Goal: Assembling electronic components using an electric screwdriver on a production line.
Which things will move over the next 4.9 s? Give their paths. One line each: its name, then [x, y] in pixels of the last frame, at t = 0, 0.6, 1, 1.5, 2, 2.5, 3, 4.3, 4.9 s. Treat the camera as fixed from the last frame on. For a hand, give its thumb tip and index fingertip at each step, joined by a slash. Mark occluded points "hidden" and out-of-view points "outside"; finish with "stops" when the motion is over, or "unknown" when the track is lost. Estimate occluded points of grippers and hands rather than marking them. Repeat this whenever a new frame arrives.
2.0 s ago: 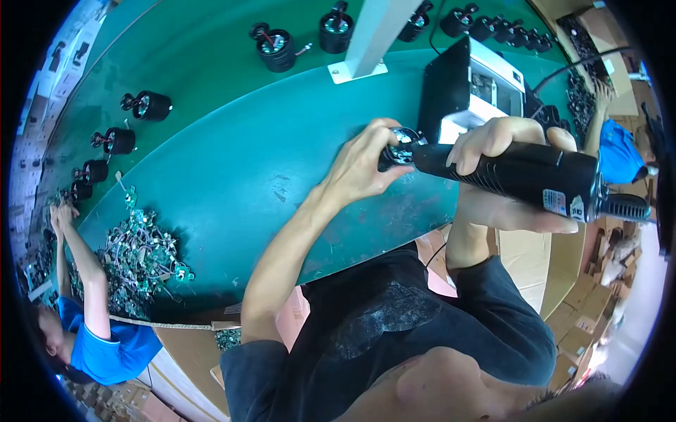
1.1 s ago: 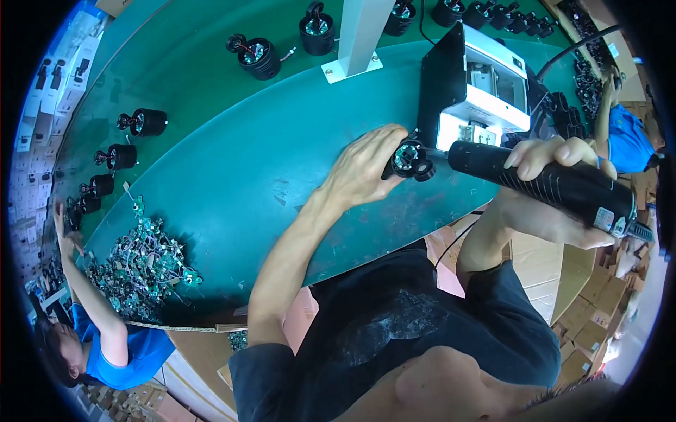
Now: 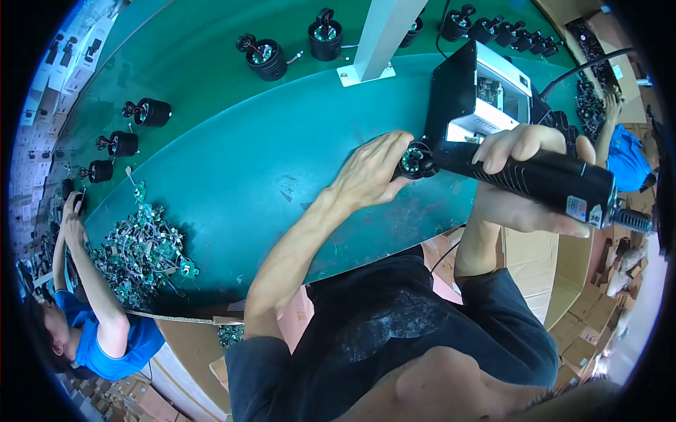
black electric screwdriver: [528, 177] [517, 198] [520, 198] [518, 200] [518, 203] [567, 191] [532, 205] [558, 222] [542, 208]
black cylindrical housing with bracket: [416, 159] [175, 89] [183, 93] stops
black cylindrical housing with bracket: [266, 59] [266, 59] [266, 59] [253, 64] [250, 68] [413, 160] [413, 160] [423, 178] [424, 179]
left hand: [403, 177]/[411, 140] [200, 78]/[167, 86] [260, 74]/[227, 63] [248, 65]/[244, 65] [260, 78]/[248, 63] [402, 178]/[405, 149] [411, 178]/[417, 151] [409, 193]/[424, 154] [410, 193]/[425, 156]
right hand: [583, 256]/[588, 137] [559, 245]/[549, 171] [555, 241]/[540, 167] [552, 242]/[538, 167] [553, 241]/[553, 167] [599, 267]/[615, 178] [585, 279]/[612, 190] [602, 283]/[625, 211] [590, 269]/[606, 181]

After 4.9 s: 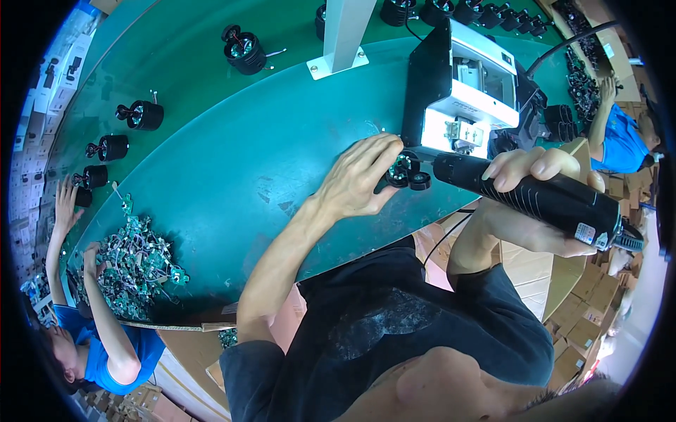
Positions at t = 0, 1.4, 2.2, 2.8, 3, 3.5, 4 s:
black electric screwdriver: [530, 196] [502, 189] [562, 175] [508, 186] [508, 192] [493, 176] [564, 199]
black cylindrical housing with bracket: [401, 169] [153, 106] stops
black cylindrical housing with bracket: [245, 53] [245, 53] [375, 143] [387, 145] [391, 144] [389, 146] [384, 146]
left hand: [391, 184]/[402, 145] [242, 66]/[212, 61] [384, 167]/[370, 152] [392, 165]/[380, 149] [392, 166]/[380, 150] [392, 168]/[381, 150] [386, 168]/[382, 123]
right hand: [587, 263]/[603, 165] [520, 236]/[515, 156] [602, 241]/[610, 147] [574, 268]/[598, 157] [576, 275]/[601, 158] [564, 260]/[583, 131] [607, 272]/[633, 173]

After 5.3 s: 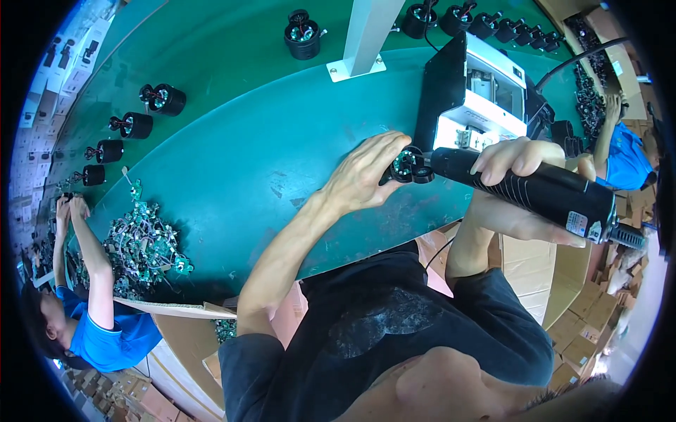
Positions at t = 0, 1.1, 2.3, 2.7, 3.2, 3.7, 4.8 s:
black electric screwdriver: [525, 189] [507, 181] [541, 214] [508, 183] [507, 184] [555, 198] [516, 191]
black cylindrical housing with bracket: [407, 165] [157, 106] stops
black cylindrical housing with bracket: [302, 38] [302, 38] [394, 146] [389, 146] [392, 146] [397, 155] [401, 161]
left hand: [396, 180]/[409, 140] [296, 57]/[282, 46] [401, 166]/[390, 150] [401, 168]/[390, 151] [402, 168]/[394, 130] [395, 172]/[396, 129] [390, 174]/[404, 138]
right hand: [578, 259]/[594, 152] [546, 219]/[527, 142] [596, 268]/[615, 182] [572, 258]/[598, 153] [580, 269]/[600, 153] [602, 266]/[621, 183] [570, 266]/[600, 167]

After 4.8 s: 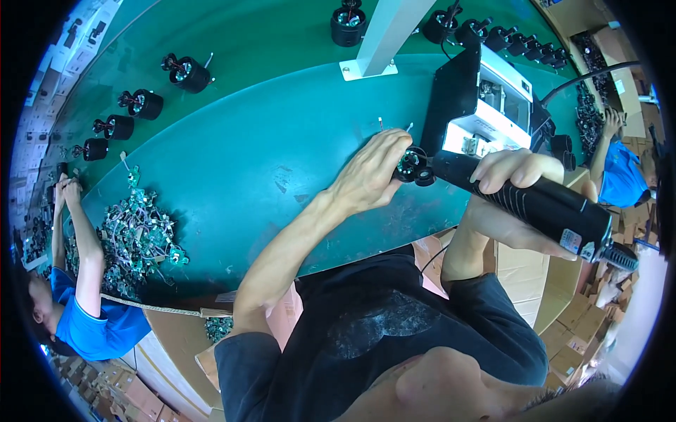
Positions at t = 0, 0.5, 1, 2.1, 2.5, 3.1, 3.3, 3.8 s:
black electric screwdriver: [523, 199] [522, 198] [512, 200] [565, 200] [528, 197] [514, 171] [511, 167] [504, 151]
black cylindrical housing with bracket: [411, 164] [238, 48] [210, 62] stops
black cylindrical housing with bracket: [348, 25] [348, 25] [348, 25] [411, 142] [402, 141] [393, 138] stops
left hand: [396, 176]/[414, 142] [274, 49]/[237, 37] [333, 44]/[323, 30] [399, 157]/[390, 136] [406, 160]/[392, 143] [407, 162]/[402, 136] [408, 163]/[403, 136] [406, 162]/[399, 125]
right hand: [570, 271]/[602, 181] [565, 235]/[571, 172] [516, 193]/[536, 174] [598, 272]/[608, 182] [583, 283]/[602, 181] [591, 262]/[591, 142] [588, 257]/[583, 128] [575, 236]/[554, 97]

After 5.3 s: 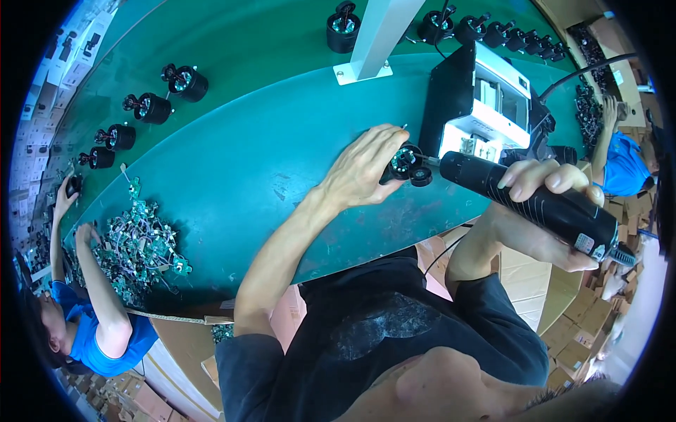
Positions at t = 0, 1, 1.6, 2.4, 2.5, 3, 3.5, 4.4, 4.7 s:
black electric screwdriver: [531, 200] [538, 230] [504, 201] [569, 243] [568, 232] [525, 210] [507, 156] [514, 161] [511, 160]
black cylindrical housing with bracket: [406, 162] [336, 118] [198, 80] stops
black cylindrical housing with bracket: [342, 32] [342, 32] [342, 32] [394, 140] [392, 138] stops
left hand: [397, 176]/[407, 136] [363, 113]/[336, 76] [322, 55]/[305, 35] [388, 151]/[376, 136] [390, 152]/[378, 137] [398, 157]/[385, 139] [402, 156]/[395, 132] [403, 155]/[391, 138] [403, 155]/[391, 138]
right hand: [584, 283]/[609, 187] [573, 314]/[602, 227] [538, 248]/[523, 167] [588, 312]/[625, 235] [592, 304]/[626, 222] [578, 302]/[615, 201] [577, 258]/[583, 111] [587, 249]/[594, 126] [588, 247]/[590, 118]

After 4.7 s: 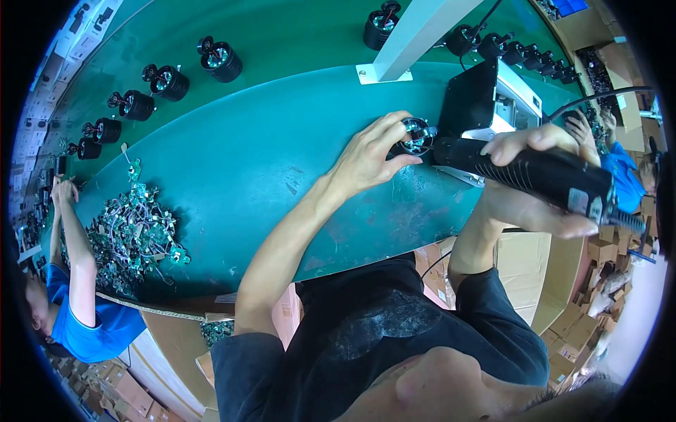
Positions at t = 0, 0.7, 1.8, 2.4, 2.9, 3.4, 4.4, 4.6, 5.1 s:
black electric screwdriver: [525, 172] [518, 165] [538, 208] [535, 194] [534, 194] [532, 195] [520, 205] [522, 208] [573, 235]
black cylindrical housing with bracket: [413, 138] [411, 137] [419, 161] [418, 158] [419, 161] [419, 159] [250, 51] stops
black cylindrical housing with bracket: [380, 28] [380, 28] [380, 28] [380, 28] [380, 28] [380, 28] [380, 28] [370, 31] [455, 157]
left hand: [414, 160]/[405, 142] [411, 164]/[404, 135] [401, 175]/[420, 139] [402, 174]/[419, 139] [403, 177]/[421, 141] [404, 175]/[422, 139] [339, 49]/[328, 34] [338, 45]/[326, 30] [404, 164]/[394, 148]
right hand: [587, 254]/[596, 141] [575, 262]/[581, 135] [579, 285]/[601, 194] [581, 274]/[598, 176] [582, 278]/[601, 175] [567, 278]/[588, 170] [525, 211]/[537, 174] [529, 226]/[535, 173] [583, 295]/[610, 215]

